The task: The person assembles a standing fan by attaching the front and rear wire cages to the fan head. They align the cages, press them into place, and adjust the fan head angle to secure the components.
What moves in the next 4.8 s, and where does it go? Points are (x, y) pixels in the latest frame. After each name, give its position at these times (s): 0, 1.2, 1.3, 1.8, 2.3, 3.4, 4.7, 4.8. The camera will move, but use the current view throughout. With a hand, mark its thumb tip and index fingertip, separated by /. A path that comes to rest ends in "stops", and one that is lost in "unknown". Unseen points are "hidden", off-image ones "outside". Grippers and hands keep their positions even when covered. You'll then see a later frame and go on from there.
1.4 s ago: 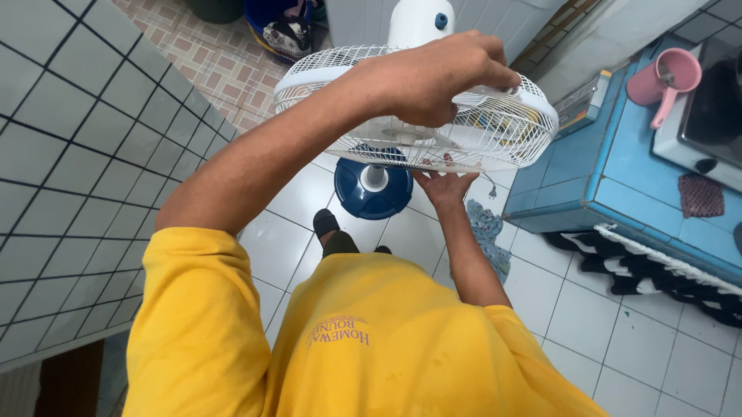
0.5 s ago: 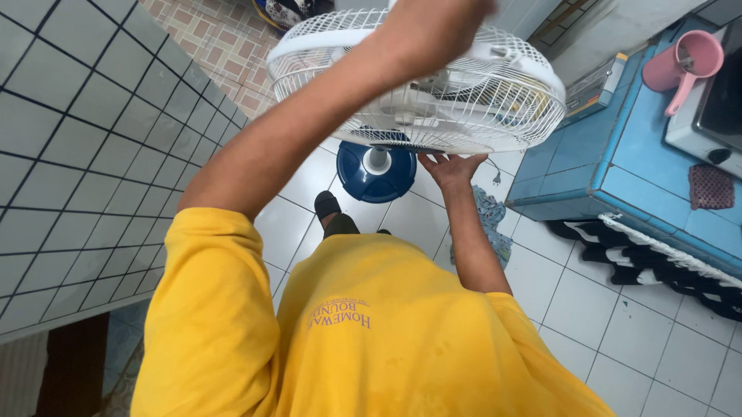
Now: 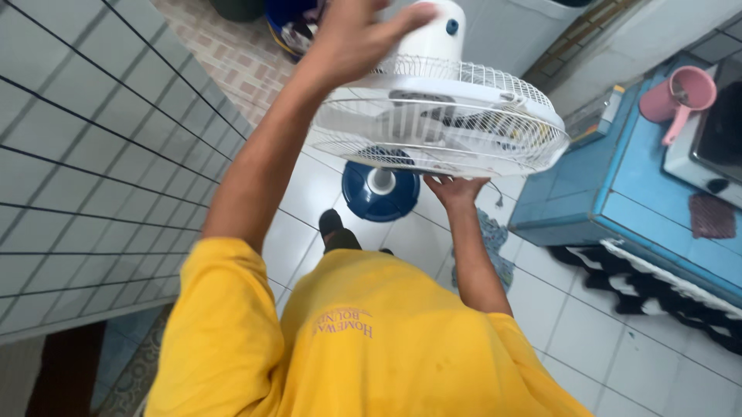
white wire front fan cage with blue badge: (435, 139) (444, 141) (443, 142) (443, 136) (427, 136) (430, 127) (410, 125) (408, 123)
right hand: (495, 163)/(458, 152) (494, 171)/(456, 160) (493, 169)/(456, 159) (490, 169)/(456, 161) (486, 166)/(452, 155) (487, 157)/(449, 146) (470, 171)/(468, 162) (471, 172)/(469, 163)

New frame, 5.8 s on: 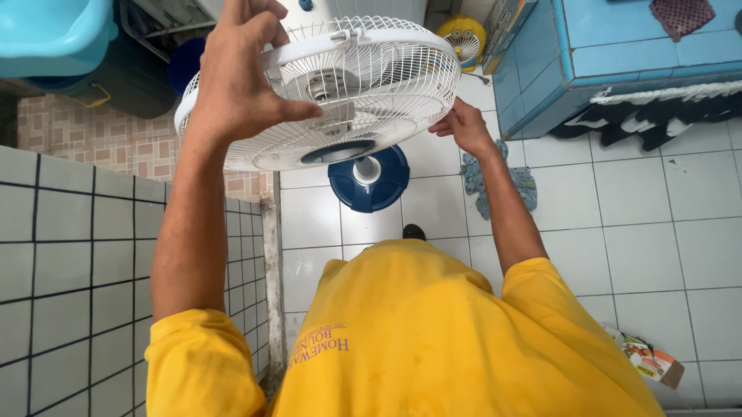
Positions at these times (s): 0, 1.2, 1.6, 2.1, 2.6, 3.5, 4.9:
white wire front fan cage with blue badge: (330, 120) (332, 124) (333, 125) (334, 126) (333, 132) (336, 157) (347, 134)
left hand: (320, 111)/(283, 57) (316, 114)/(287, 52) (321, 114)/(290, 52) (326, 121)/(298, 52) (325, 150)/(293, 43) (328, 142)/(291, 65) (268, 198)/(188, 106)
right hand: (449, 109)/(436, 99) (449, 90)/(438, 88) (454, 101)/(447, 94) (451, 104)/(454, 96) (453, 117)/(458, 107) (451, 125)/(444, 118) (452, 106)/(443, 104)

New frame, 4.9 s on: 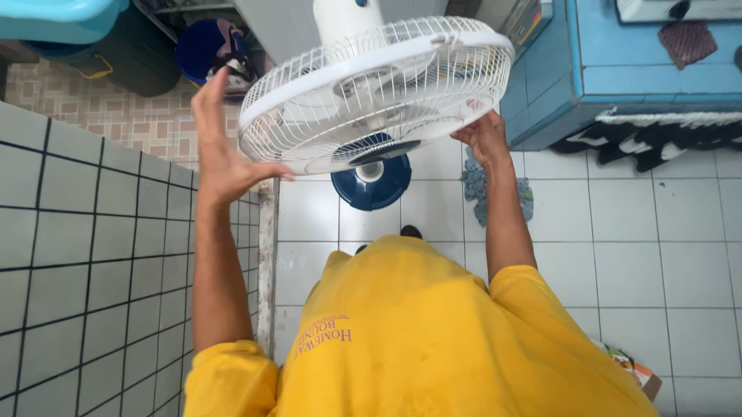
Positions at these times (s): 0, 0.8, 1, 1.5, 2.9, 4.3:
white wire front fan cage with blue badge: (376, 123) (392, 121) (390, 113) (405, 110) (364, 108) (371, 114)
left hand: (301, 178)/(232, 75) (309, 176)/(256, 131) (312, 166)/(254, 128) (331, 167)/(245, 137) (302, 149)/(235, 117) (306, 166)/(224, 126)
right hand: (475, 106)/(465, 104) (478, 98)/(470, 92) (477, 95)/(470, 88) (477, 94)/(471, 84) (457, 106)/(456, 92) (473, 115)/(468, 105)

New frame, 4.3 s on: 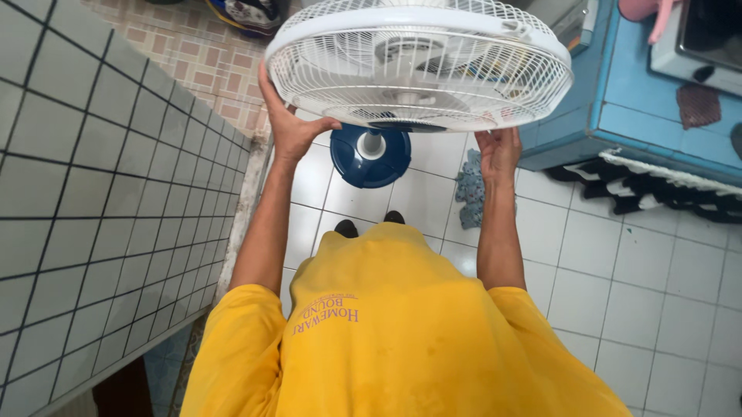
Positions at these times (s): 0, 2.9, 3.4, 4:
white wire front fan cage with blue badge: (415, 90) (404, 91) (433, 93) (442, 99)
white standing fan with blue base: (408, 51) (435, 39) (456, 49) (473, 63)
left hand: (341, 125)/(266, 59) (370, 79)/(340, 20) (399, 92)/(356, 42) (450, 86)/(456, 21)
right hand: (507, 119)/(504, 109) (493, 113)/(493, 108) (515, 106)/(508, 99) (512, 111)/(504, 100)

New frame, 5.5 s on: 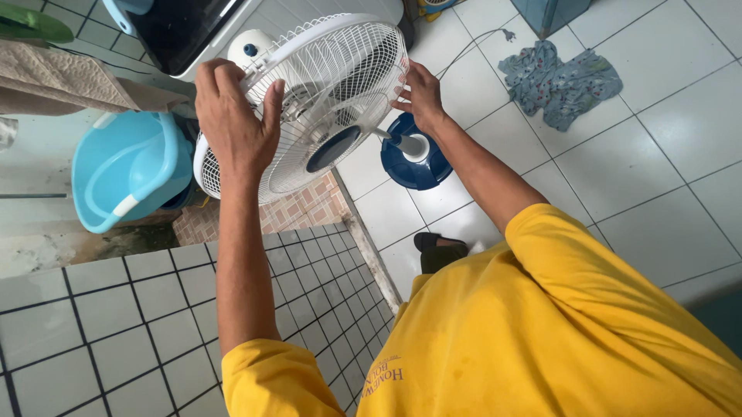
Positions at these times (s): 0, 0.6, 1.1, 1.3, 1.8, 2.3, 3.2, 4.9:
white wire front fan cage with blue badge: (319, 127) (321, 128) (316, 129) (314, 129) (337, 126) (400, 176) (311, 254) (405, 35)
white standing fan with blue base: (296, 98) (298, 101) (292, 105) (291, 108) (306, 111) (314, 123) (318, 122) outside
left hand: (282, 78)/(246, 82) (272, 59)/(244, 73) (271, 66)/(244, 55) (273, 69)/(256, 70) (326, 136)/(280, 93) (390, 188)/(360, 188) (293, 220)/(241, 213) (371, 44)/(366, 53)
right hand: (407, 70)/(401, 61) (413, 70)/(409, 60) (414, 72)/(405, 66) (411, 72)/(406, 65) (434, 72)/(429, 69) (480, 103)/(474, 100) (409, 35)/(408, 21) unknown

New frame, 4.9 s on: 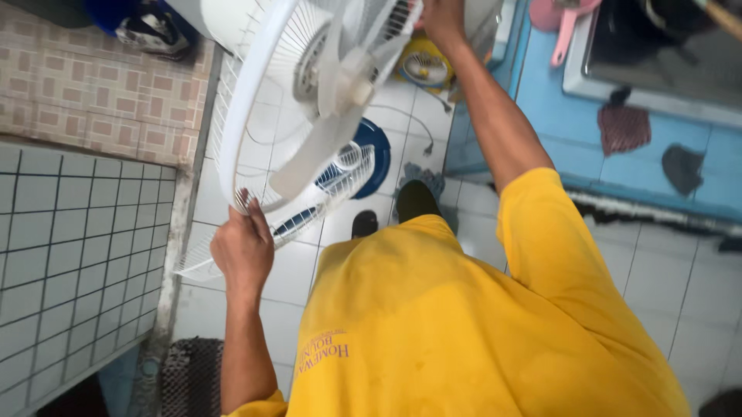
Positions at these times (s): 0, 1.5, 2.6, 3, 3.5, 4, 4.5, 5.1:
white wire front fan cage with blue badge: (290, 214) (418, 211) (432, 208) (436, 210) (438, 198) (428, 165) (420, 169) (413, 171)
white standing fan with blue base: (336, 87) (394, 74) (393, 77) (398, 76) (394, 75) (377, 82) (373, 84) (361, 90)
left hand: (251, 199)/(245, 193) (361, 212)/(365, 217) (380, 212)/(385, 215) (382, 211)/(387, 216) (384, 207)/(381, 212) (387, 183)/(374, 192) (381, 178)/(367, 187) (380, 167)/(358, 175)

